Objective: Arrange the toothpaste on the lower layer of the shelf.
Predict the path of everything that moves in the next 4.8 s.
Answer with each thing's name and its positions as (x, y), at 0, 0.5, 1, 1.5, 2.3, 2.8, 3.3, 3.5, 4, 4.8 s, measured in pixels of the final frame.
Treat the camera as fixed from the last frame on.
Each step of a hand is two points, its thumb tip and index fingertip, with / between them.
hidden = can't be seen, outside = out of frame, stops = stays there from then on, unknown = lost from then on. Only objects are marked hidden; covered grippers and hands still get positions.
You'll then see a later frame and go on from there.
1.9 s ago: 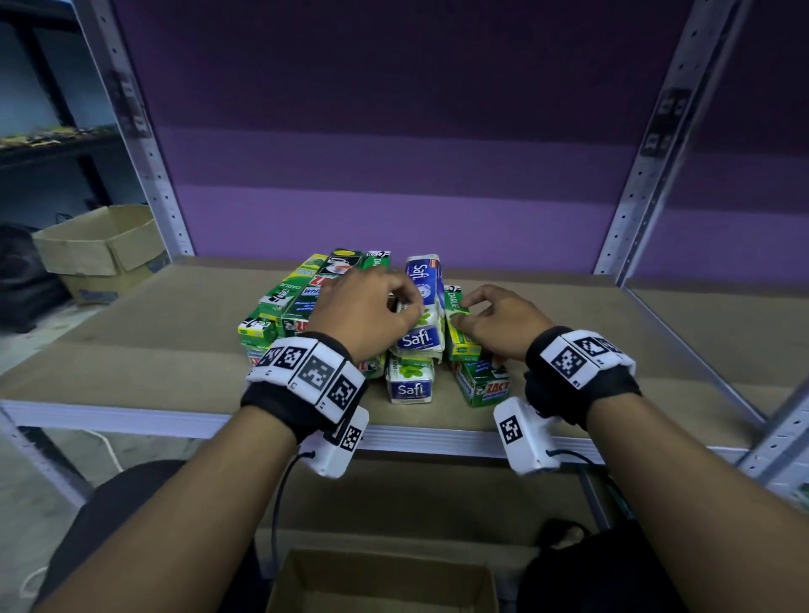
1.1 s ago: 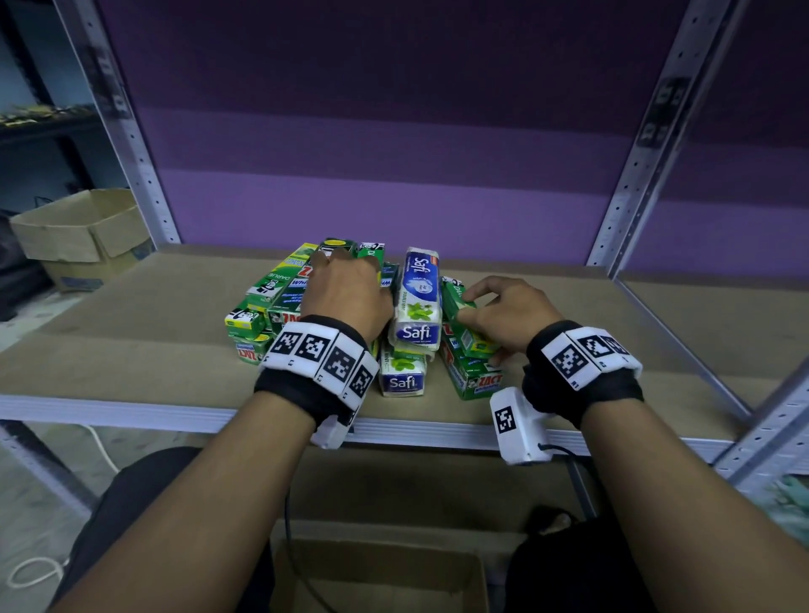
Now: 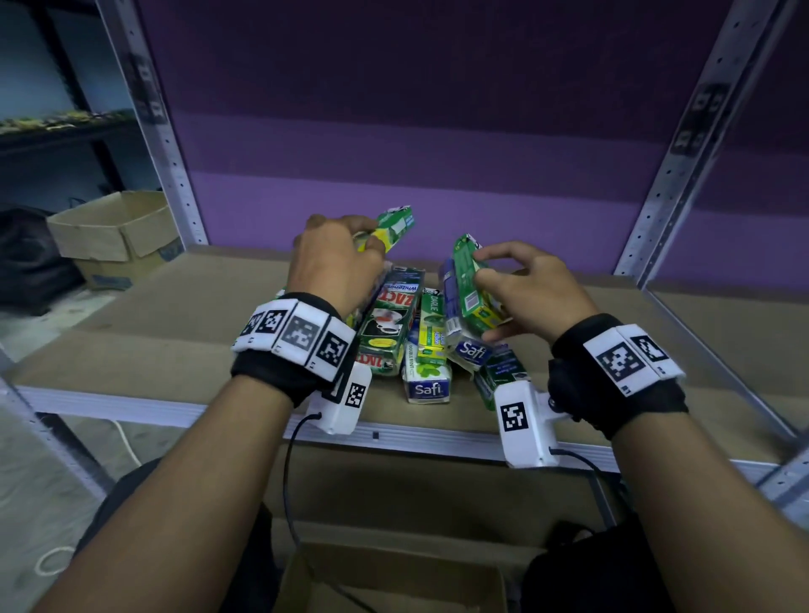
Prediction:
blue and white Safi toothpaste box: (460, 324) (460, 324) (460, 324) (460, 324) (460, 324) (444, 316) (351, 269) (315, 277) (313, 272) (337, 260)
slim green and yellow Darlie box: (384, 234) (266, 246) (248, 325) (244, 336) hidden hidden hidden hidden (248, 334) (248, 334)
slim green and yellow Darlie box: (474, 284) (344, 263) (300, 276) (303, 274) (313, 250) (309, 253) (293, 270) stops
left hand: (377, 233)/(379, 221) (254, 253)/(260, 238) (256, 312)/(263, 301) (254, 309)/(266, 308) (353, 270)/(347, 268) (339, 268)/(338, 261) (280, 264)/(282, 263) (274, 286)/(280, 291) (270, 271)/(271, 277) (416, 285)/(417, 272)
right hand: (473, 274)/(469, 258) (345, 249)/(328, 244) (289, 254)/(293, 261) (318, 257)/(310, 256) (426, 286)/(436, 277) (436, 307)/(434, 291) (355, 244)/(356, 232) (320, 242)/(329, 241) (293, 232)/(324, 227) (479, 305)/(475, 302)

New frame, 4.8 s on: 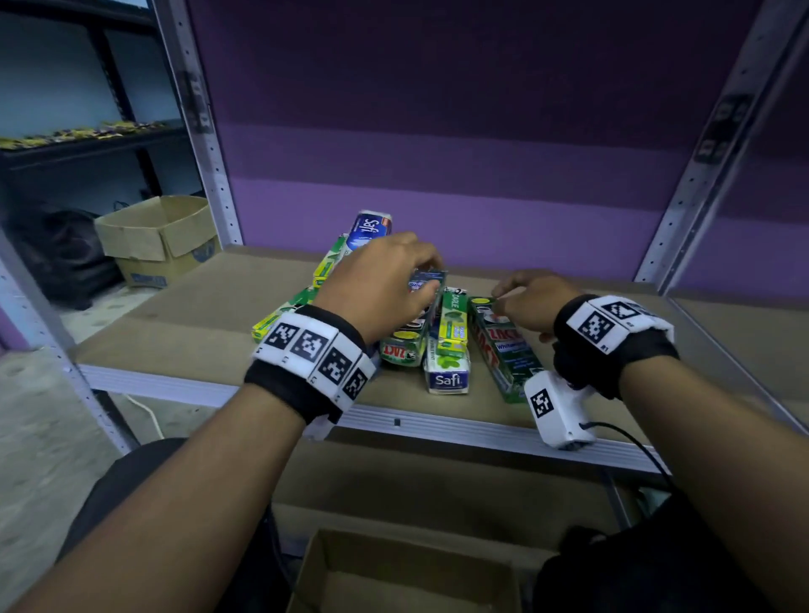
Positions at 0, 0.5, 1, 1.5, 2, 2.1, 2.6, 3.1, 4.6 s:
green Zact toothpaste box: (410, 331) (426, 289) (427, 286) (435, 279) (498, 276) (521, 287) (584, 353) (574, 373) (548, 370)
green Zact toothpaste box: (503, 348) (511, 350) (512, 348) (522, 346) (589, 319) (615, 315) (670, 314) (609, 311) (557, 337)
left hand: (437, 279)/(438, 267) (433, 316)/(431, 300) (429, 317)/(422, 298) (431, 307)/(422, 286) (481, 287)/(496, 261) (494, 293)/(516, 269) (552, 346)/(586, 337) (535, 366)/(546, 342) (504, 361)/(499, 329)
right hand: (497, 302)/(492, 299) (486, 336)/(494, 323) (486, 338)/(494, 319) (505, 333)/(504, 321) (575, 311)/(575, 295) (601, 307)/(603, 291) (659, 325)/(658, 297) (626, 333)/(597, 301) (573, 371)/(540, 335)

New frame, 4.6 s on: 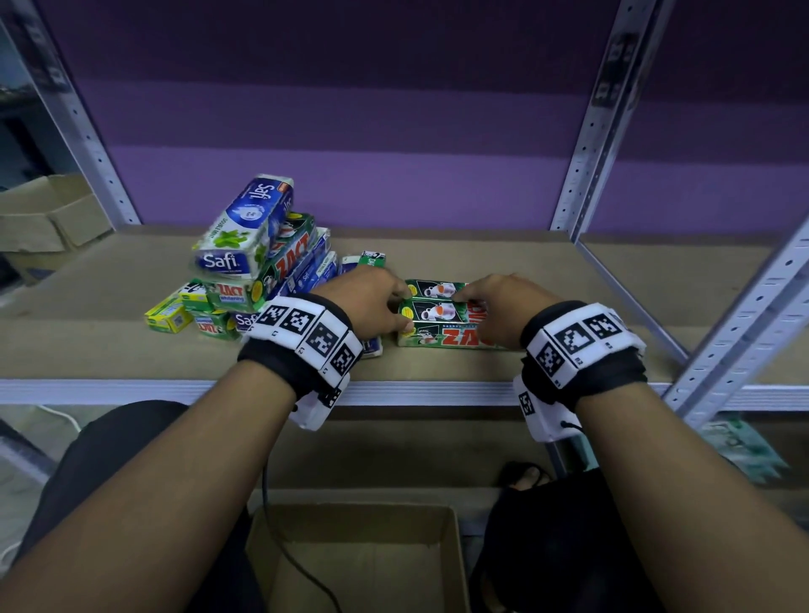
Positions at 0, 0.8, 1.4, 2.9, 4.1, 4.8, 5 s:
blue and white Safi toothpaste box: (245, 226) (245, 226) (245, 226) (232, 215) (179, 241) (201, 232) (184, 247)
green Zact toothpaste box: (455, 325) (442, 284) (442, 279) hidden (448, 267) stops
green Zact toothpaste box: (453, 291) (439, 258) (438, 253) hidden (450, 250) stops
green Zact toothpaste box: (269, 263) (269, 263) (269, 263) (269, 263) (257, 261) (283, 239) (299, 211)
left hand: (414, 321)/(411, 290) (410, 270)/(404, 271) (403, 265)/(401, 271) (237, 211)/(224, 199) (194, 264)/(187, 240) (215, 221)/(213, 229) (234, 178)/(225, 171)
right hand: (481, 323)/(452, 291) (467, 288)/(441, 269) (473, 283)/(441, 258) (321, 247)/(312, 240) (259, 246)/(241, 230) (285, 239)/(281, 206) (323, 227)/(319, 163)

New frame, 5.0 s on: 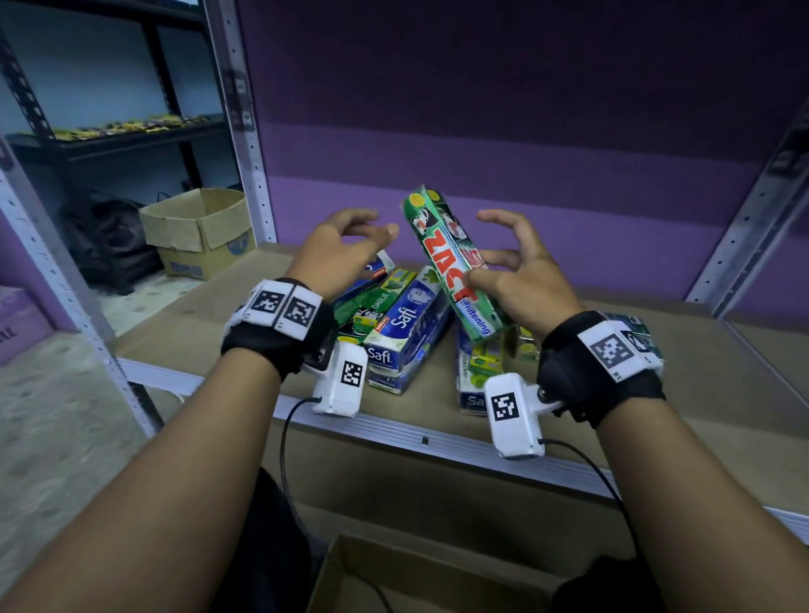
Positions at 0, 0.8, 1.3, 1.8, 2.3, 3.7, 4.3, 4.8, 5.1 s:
green Zact toothpaste box: (453, 263) (599, 317) (599, 383) (600, 379) (608, 380) (596, 385) stops
slim green and yellow Darlie box: (382, 300) (382, 300) (382, 300) (382, 300) (382, 300) (377, 295) (425, 284) (482, 309) (481, 320)
left hand: (393, 224)/(380, 215) (539, 316)/(530, 282) (530, 369)/(530, 347) (539, 371)/(532, 341) (535, 346)/(530, 333) (385, 306)/(380, 290) (423, 286)/(420, 269) (475, 314)/(470, 299) (479, 330)/(470, 319)
right hand: (468, 279)/(476, 218) (627, 341)/(591, 299) (618, 389)/(574, 360) (617, 382)/(576, 348) (601, 371)/(577, 340) (430, 318)/(428, 302) (483, 301)/(478, 290) (513, 305)/(507, 298) (509, 304)/(505, 302)

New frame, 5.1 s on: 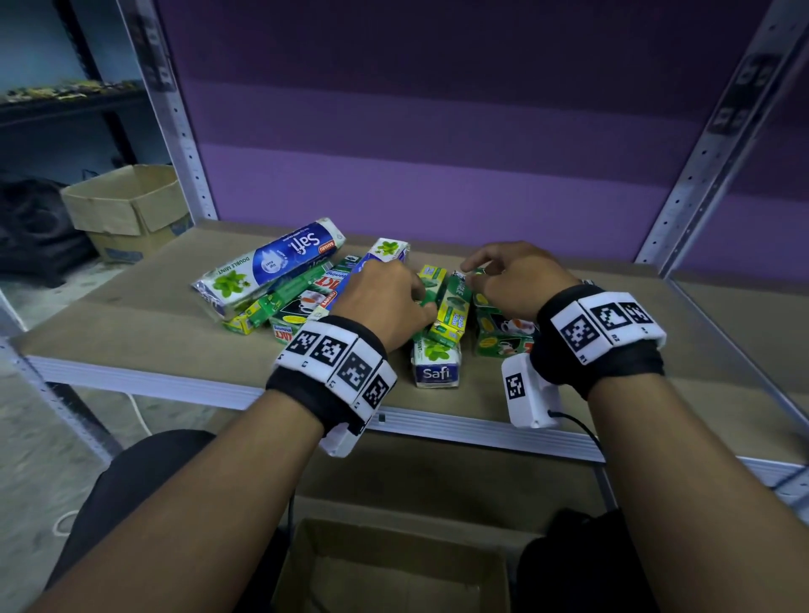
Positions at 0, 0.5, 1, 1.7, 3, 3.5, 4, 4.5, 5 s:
green Zact toothpaste box: (312, 301) (313, 292) (313, 285) (309, 284) (396, 248) (518, 321) (582, 403) stops
slim green and yellow Darlie box: (427, 286) (408, 305) stops
slim green and yellow Darlie box: (451, 308) (449, 318) (443, 323) (439, 300) stops
left hand: (435, 300)/(426, 289) (339, 277)/(343, 265) (317, 298)/(315, 291) (321, 304)/(315, 292) (344, 267)/(360, 233) (455, 316)/(471, 298) (524, 395)/(539, 372) stops
right hand: (465, 272)/(460, 270) (429, 272)/(425, 268) (405, 282)/(405, 273) (367, 289)/(357, 274) (430, 274)/(441, 205) (541, 340)/(542, 285) (600, 418)/(599, 369) (595, 381)/(595, 362) (564, 290)/(567, 271)

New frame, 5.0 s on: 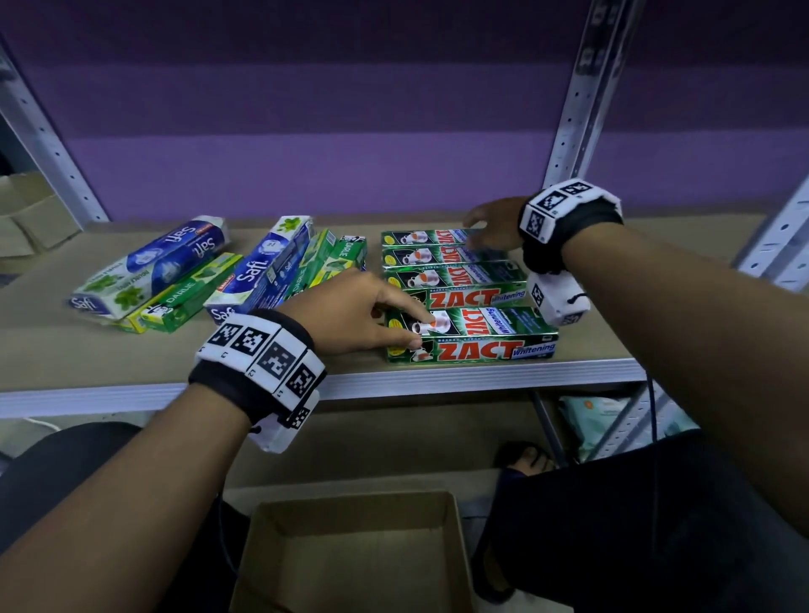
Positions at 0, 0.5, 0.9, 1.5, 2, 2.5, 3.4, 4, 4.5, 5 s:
blue and white Safi toothpaste box: (262, 267) (262, 267) (262, 267) (262, 267) (262, 267) (262, 267) (258, 270) (260, 267) (203, 244) (98, 237)
green Zact toothpaste box: (442, 255) (442, 255) (444, 260) (451, 272) (453, 274) (451, 276) hidden hidden hidden hidden
green Zact toothpaste box: (439, 238) (438, 239) (439, 243) (444, 253) (445, 254) (445, 255) hidden hidden hidden (413, 258)
green Zact toothpaste box: (455, 283) (455, 283) (455, 283) (459, 294) (460, 297) (459, 299) hidden hidden hidden hidden
slim green and yellow Darlie box: (341, 258) (341, 258) (341, 258) (341, 258) (341, 258) (341, 258) (326, 275) (343, 282) (305, 266) (205, 295)
left hand: (420, 342)/(436, 318) (421, 343)/(437, 319) (422, 344)/(436, 321) (423, 343)/(434, 321) (424, 342)/(432, 324) (423, 343)/(434, 322) (254, 253)/(248, 242) (264, 266)/(252, 250) (204, 245)/(195, 232) (90, 238)/(81, 226)
right hand: (463, 240)/(467, 222) (457, 245)/(460, 232) (466, 254)/(465, 246) (474, 265)/(469, 262) (470, 268)/(449, 249) (465, 271)/(445, 258) (325, 261)/(327, 239) (320, 272)/(328, 260) (281, 246)/(282, 237) (187, 275)/(188, 271)

